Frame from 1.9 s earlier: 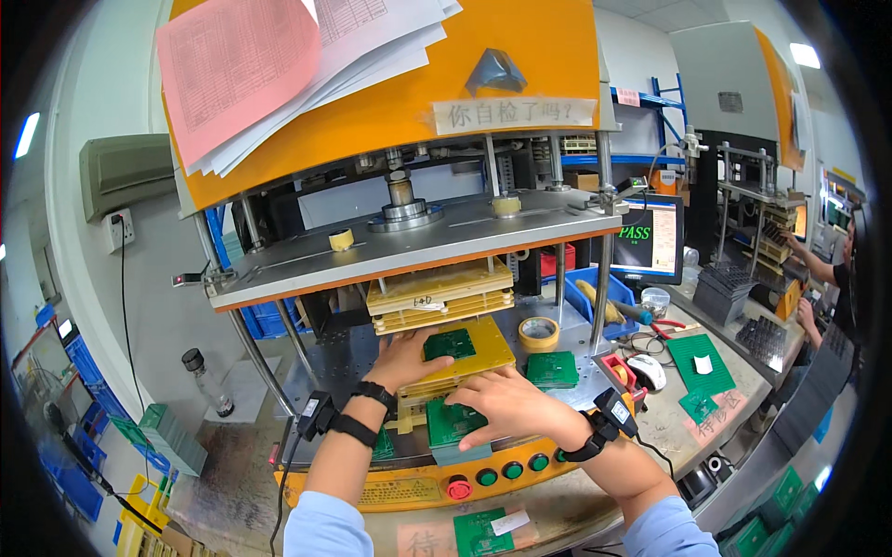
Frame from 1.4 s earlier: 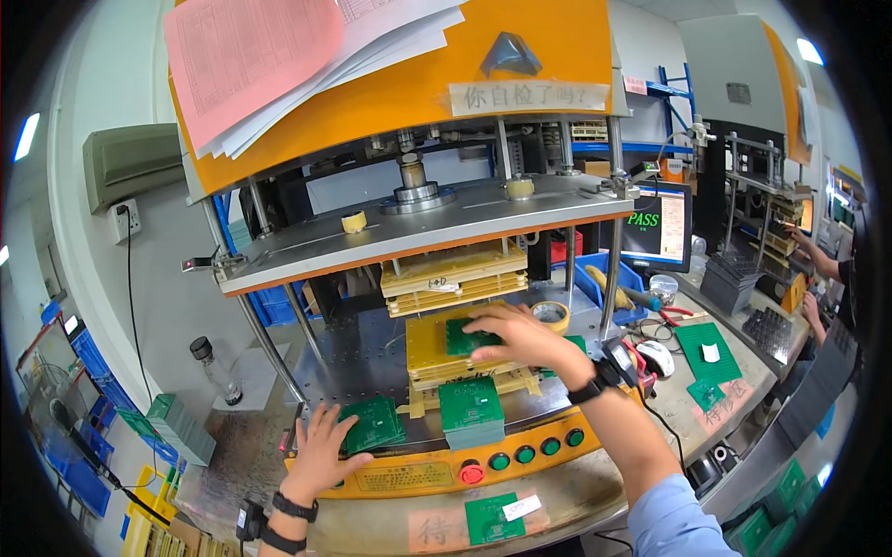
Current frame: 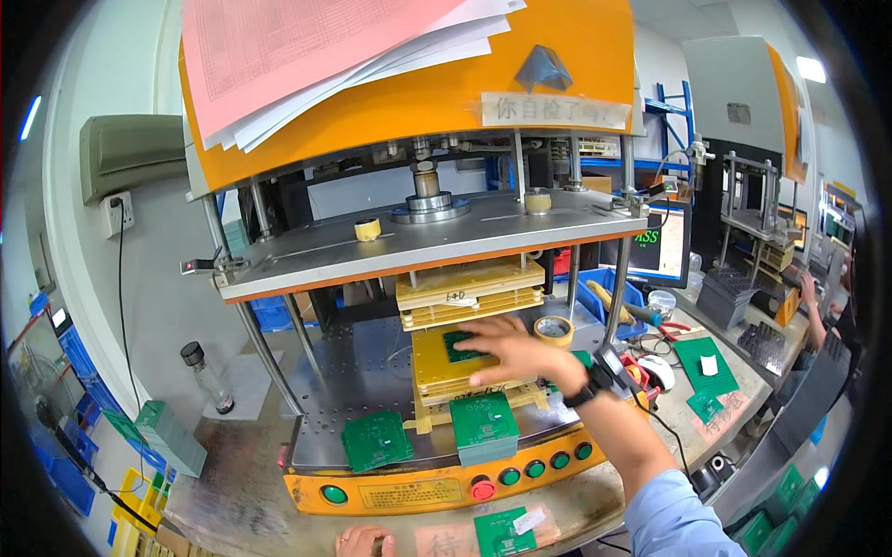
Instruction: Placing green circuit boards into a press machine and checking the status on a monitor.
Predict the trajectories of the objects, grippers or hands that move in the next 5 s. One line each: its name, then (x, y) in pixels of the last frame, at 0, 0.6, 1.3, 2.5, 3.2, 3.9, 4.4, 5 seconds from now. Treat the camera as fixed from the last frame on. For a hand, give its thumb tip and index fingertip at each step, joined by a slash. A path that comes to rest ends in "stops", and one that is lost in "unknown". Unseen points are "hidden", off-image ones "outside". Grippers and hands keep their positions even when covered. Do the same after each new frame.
green circuit board: (467, 344) (472, 359) hidden (410, 367) (378, 442) stops
green circuit board: (482, 418) (482, 418) (482, 418) (482, 418) (476, 421) (465, 345) stops
left hand: (390, 539)/(383, 533) (365, 531)/(357, 528) (367, 529)/(363, 531) (413, 392)/(393, 355) (427, 555)/(424, 546) (424, 550)/(419, 543) (397, 540)/(393, 533) (371, 531)/(364, 530)
right hand: (473, 386)/(458, 347) (469, 476)/(474, 451) (465, 483)/(480, 457) (482, 459)/(477, 416) (483, 447)/(473, 400) (466, 367)/(459, 342) (461, 412)/(451, 368) (467, 474)/(469, 450)

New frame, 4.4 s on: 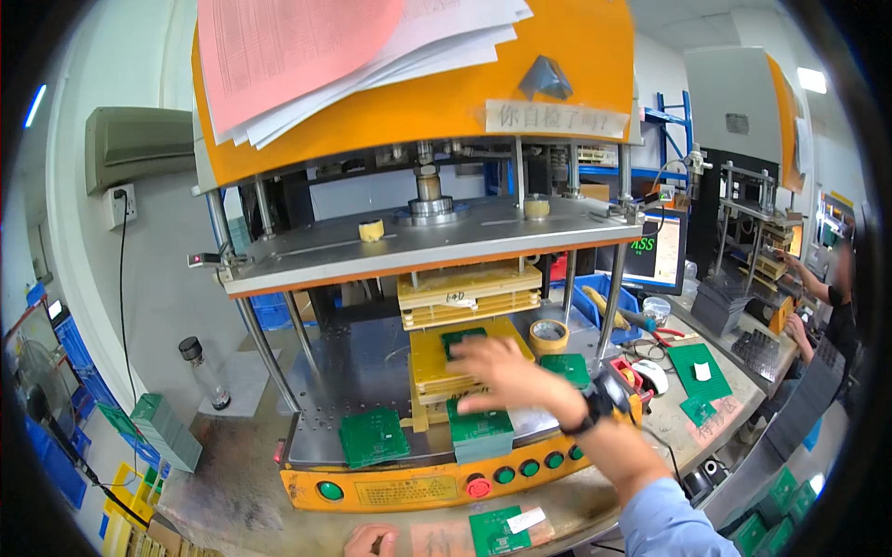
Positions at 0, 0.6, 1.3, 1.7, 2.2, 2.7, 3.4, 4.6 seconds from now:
green circuit board: (464, 341) (464, 341) (464, 341) (464, 341) (463, 345) (369, 441) (381, 441) (381, 441)
green circuit board: (478, 419) (478, 419) (478, 419) (478, 419) (477, 423) (476, 354) (466, 346) hidden
left hand: (392, 538)/(389, 531) (367, 529)/(359, 528) (364, 530)/(359, 531) (385, 498)/(379, 490) (469, 362)/(447, 330) (373, 481)/(353, 446) (391, 537)/(384, 530) (365, 527)/(360, 529)
right hand: (460, 411)/(451, 367) (465, 472)/(468, 448) (463, 477)/(467, 453) (471, 461)/(467, 425) (485, 450)/(476, 406) (477, 382)/(468, 349) (468, 365)/(459, 345) (468, 475)/(478, 455)

